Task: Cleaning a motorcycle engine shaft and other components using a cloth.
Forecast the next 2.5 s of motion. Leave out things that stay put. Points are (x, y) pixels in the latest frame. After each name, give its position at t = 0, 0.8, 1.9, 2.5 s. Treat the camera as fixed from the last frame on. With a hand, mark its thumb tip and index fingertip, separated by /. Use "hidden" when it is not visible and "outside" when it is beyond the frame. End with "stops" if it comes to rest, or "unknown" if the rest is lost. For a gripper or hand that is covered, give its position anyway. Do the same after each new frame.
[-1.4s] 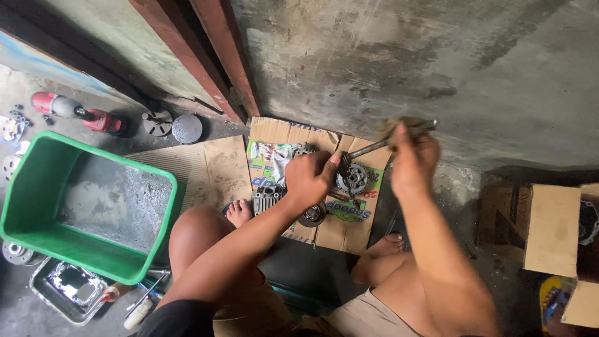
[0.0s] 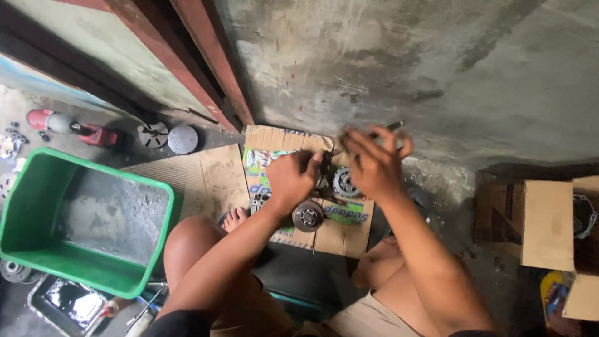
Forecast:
long metal engine shaft: (356, 142) (354, 136) (360, 141) (362, 130)
dirty olive-brown cloth: (350, 140) (380, 120) (397, 126) (411, 122)
right hand: (352, 150)/(345, 141) (381, 131)/(378, 119) (408, 129)/(406, 117) (412, 123)/(408, 110)

